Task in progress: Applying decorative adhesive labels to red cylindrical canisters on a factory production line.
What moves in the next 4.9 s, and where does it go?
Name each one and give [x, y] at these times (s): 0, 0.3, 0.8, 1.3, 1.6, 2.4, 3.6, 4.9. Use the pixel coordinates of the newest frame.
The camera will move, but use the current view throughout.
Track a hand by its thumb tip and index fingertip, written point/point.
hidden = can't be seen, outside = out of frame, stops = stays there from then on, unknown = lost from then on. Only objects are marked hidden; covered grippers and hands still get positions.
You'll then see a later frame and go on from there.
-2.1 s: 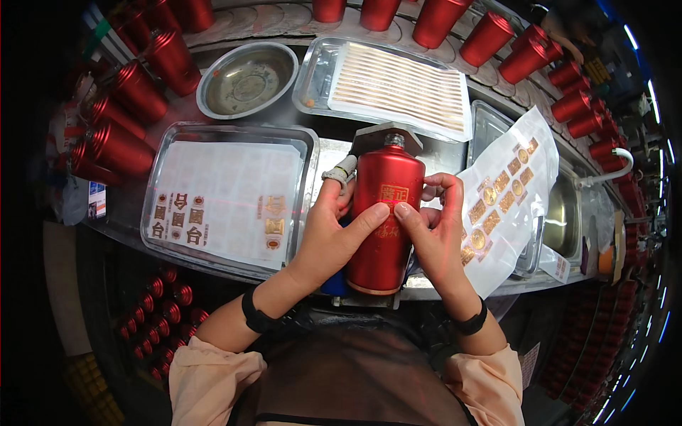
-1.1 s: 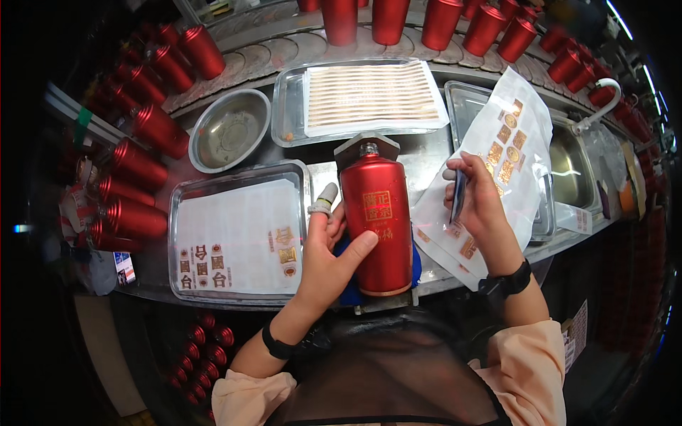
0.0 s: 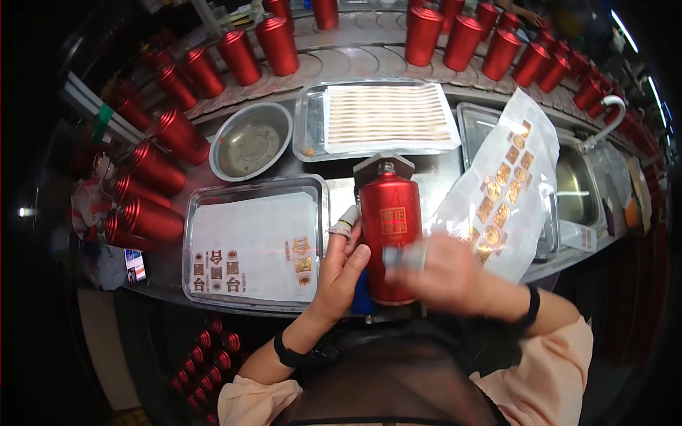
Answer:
red bottle with gold label: [391, 234] [388, 237] [389, 236] [388, 238] [390, 239] [395, 237] outside outside
dark blue scraper card: [396, 259] [422, 188] [395, 294] [404, 270] [439, 181] [456, 238] hidden hidden
left hand: [363, 245]/[349, 208] [351, 244]/[349, 211] [374, 233]/[366, 188] [379, 259]/[383, 229] [374, 221]/[370, 187] [388, 183]/[372, 182] outside/[204, 409] outside
right hand: [401, 277]/[396, 275] [409, 189]/[414, 175] [415, 286]/[408, 283] [392, 277]/[392, 260] [418, 188]/[426, 178] [463, 228]/[461, 212] [363, 343]/[296, 330] [344, 245]/[310, 237]

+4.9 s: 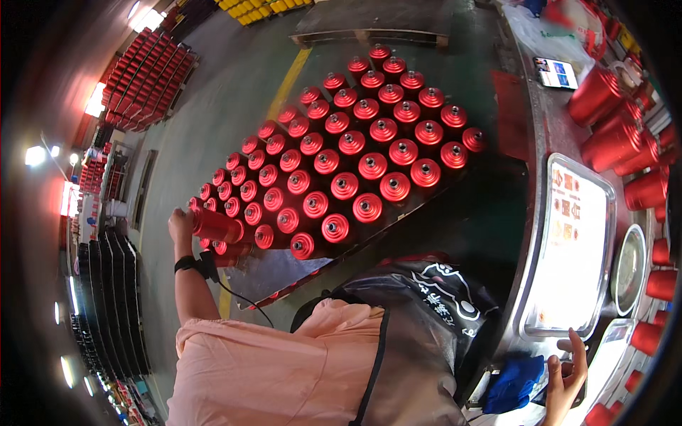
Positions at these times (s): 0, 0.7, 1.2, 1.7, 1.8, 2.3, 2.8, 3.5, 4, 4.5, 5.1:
red bottle with gold label: [215, 226] [252, 254] [244, 255] hidden hidden hidden hidden hidden hidden hidden hidden
red bottle: [612, 147] [612, 147] [612, 147] [612, 147] [612, 147] [609, 139] [654, 221] [528, 407] [533, 401] [549, 401] [545, 399]
dark blue scraper card: hidden hidden hidden hidden hidden outside [523, 424] hidden hidden hidden hidden
left hand: [190, 208]/[183, 215] [240, 246]/[234, 251] [242, 246]/[234, 247] [334, 78]/[331, 75] [438, 71]/[432, 57] [627, 155]/[622, 112] unknown
right hand: [555, 359]/[572, 331] [543, 356]/[564, 334] [528, 372]/[552, 348] [520, 402]/[543, 387] [514, 411]/[539, 399] outside/[513, 424] [514, 424]/[537, 418] [483, 401]/[518, 424] [479, 397]/[517, 413] [480, 400]/[520, 416] [476, 403]/[517, 420]

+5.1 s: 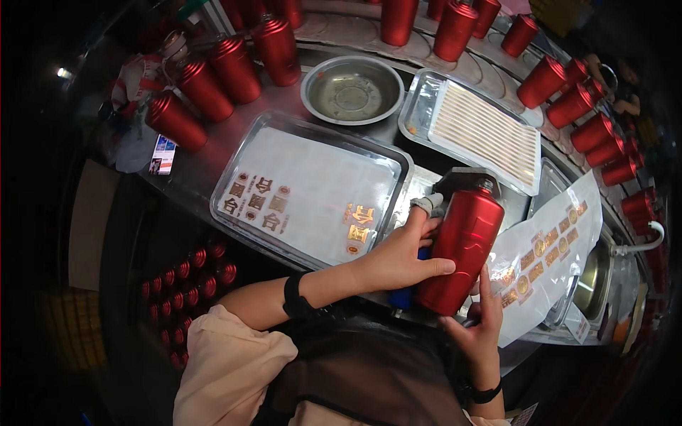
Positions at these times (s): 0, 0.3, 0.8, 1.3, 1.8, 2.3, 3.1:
gold character decal: [359, 227] [359, 227] [353, 225] [346, 209] [331, 167] [339, 174] [467, 241]
left hand: [451, 266]/[434, 202] [383, 219]/[381, 180] [347, 199]/[340, 160] [341, 194]/[341, 145] [338, 166]/[339, 140] [337, 174]/[353, 153] [479, 214]/[491, 188]
right hand: [443, 319]/[486, 266] [456, 319]/[493, 268] [460, 318]/[490, 273] [461, 315]/[484, 273] [462, 311]/[484, 273] [441, 324]/[478, 268] [468, 264]/[494, 232]

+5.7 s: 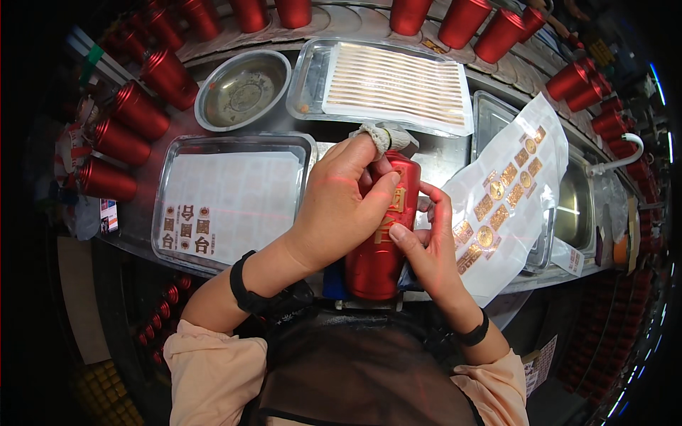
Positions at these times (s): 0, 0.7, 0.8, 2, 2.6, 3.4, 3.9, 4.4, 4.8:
right hand: [392, 228]/[419, 184] [401, 227]/[421, 185] [405, 225]/[421, 186] [397, 236]/[414, 192] stops

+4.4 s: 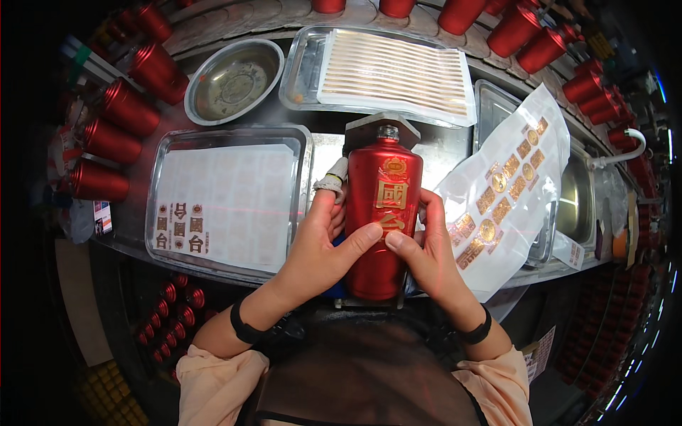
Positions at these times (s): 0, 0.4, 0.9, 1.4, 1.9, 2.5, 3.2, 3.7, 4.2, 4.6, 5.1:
right hand: [388, 234]/[410, 186] [399, 227]/[412, 186] [388, 231]/[409, 188] [402, 222]/[411, 185] [408, 204]/[411, 189] [405, 222]/[416, 186] [412, 204]/[414, 188] [407, 218]/[412, 186] [413, 199]/[412, 187] [405, 213]/[407, 190] [410, 226]/[411, 190]

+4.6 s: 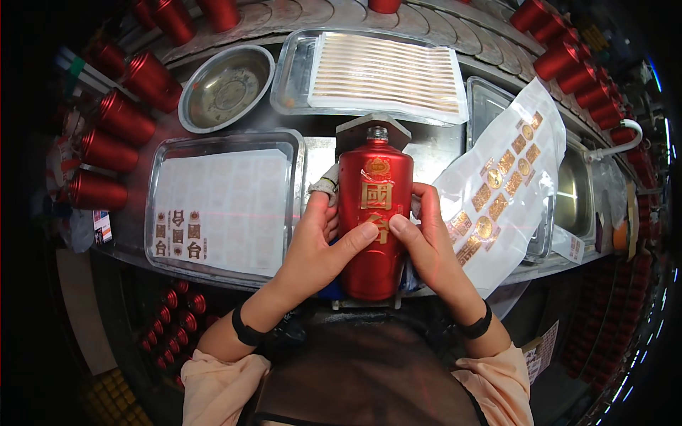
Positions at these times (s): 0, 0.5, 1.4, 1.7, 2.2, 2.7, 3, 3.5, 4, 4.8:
dark blue scraper card: [420, 271] [425, 270] hidden hidden hidden [425, 238] [429, 234] hidden hidden [425, 246]
left hand: [375, 226]/[349, 176] [366, 228]/[348, 177] [378, 184]/[359, 151] [378, 185]/[360, 153] [370, 176]/[362, 156] [374, 177]/[361, 149] [376, 179]/[362, 148] [375, 178]/[361, 154] [372, 200]/[351, 153] [376, 199]/[350, 151]
right hand: [398, 212]/[401, 190] [404, 225]/[405, 190] [390, 178]/[406, 150] [388, 162]/[398, 151] [390, 171]/[397, 150] [391, 189]/[400, 148] [393, 189]/[400, 145] [390, 184]/[398, 148] [384, 199]/[400, 148] [388, 203]/[400, 147]

